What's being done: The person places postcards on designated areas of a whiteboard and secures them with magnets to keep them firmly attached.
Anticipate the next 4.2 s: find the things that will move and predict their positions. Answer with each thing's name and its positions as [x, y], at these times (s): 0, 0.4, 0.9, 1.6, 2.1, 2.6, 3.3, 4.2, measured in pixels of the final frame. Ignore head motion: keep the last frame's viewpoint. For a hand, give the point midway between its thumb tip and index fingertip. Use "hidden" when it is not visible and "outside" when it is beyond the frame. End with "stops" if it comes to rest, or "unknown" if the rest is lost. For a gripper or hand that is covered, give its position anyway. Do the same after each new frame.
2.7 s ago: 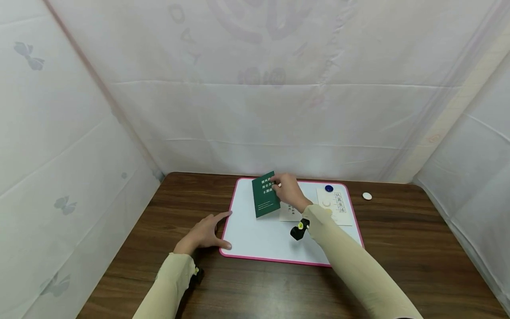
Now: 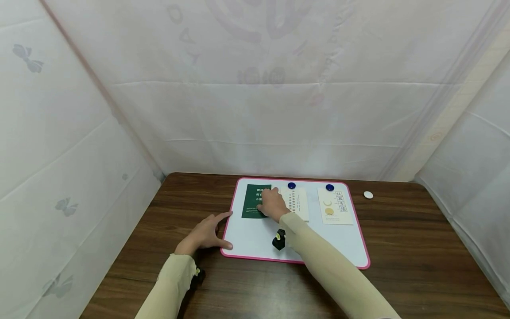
right hand: [254, 203] [254, 204] [254, 204] [254, 202] [252, 199] [247, 197] [248, 201] [271, 199]

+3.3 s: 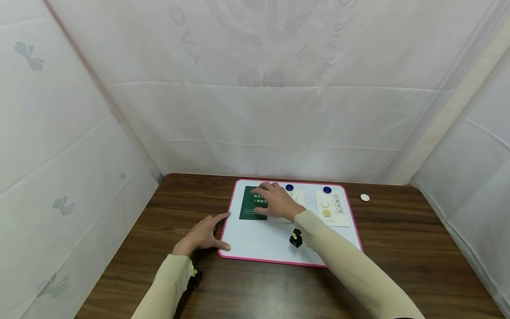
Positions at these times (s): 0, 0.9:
right hand: [246, 202] [269, 200]

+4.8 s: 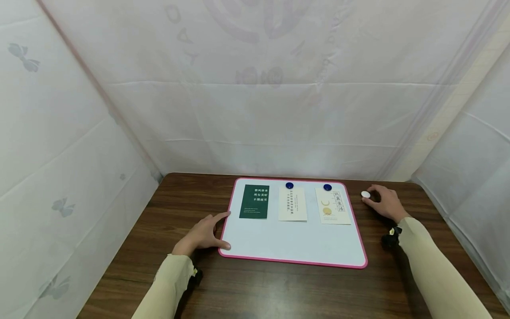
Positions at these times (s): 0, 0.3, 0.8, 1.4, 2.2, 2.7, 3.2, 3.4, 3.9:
white round magnet: [365, 194] [366, 194] [366, 194] [366, 194] [363, 194] [357, 190] [351, 188] [347, 187] [331, 185]
right hand: [361, 195] [360, 194] [360, 195] [360, 195] [358, 195] [352, 192] [345, 190] [340, 190] [324, 188]

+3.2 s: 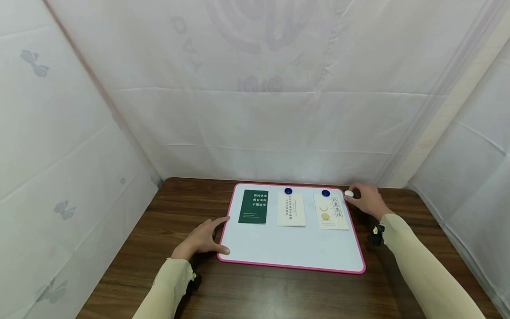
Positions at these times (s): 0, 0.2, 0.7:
white round magnet: [349, 193] [344, 193] [329, 190]
right hand: [343, 195] [338, 195] [322, 193]

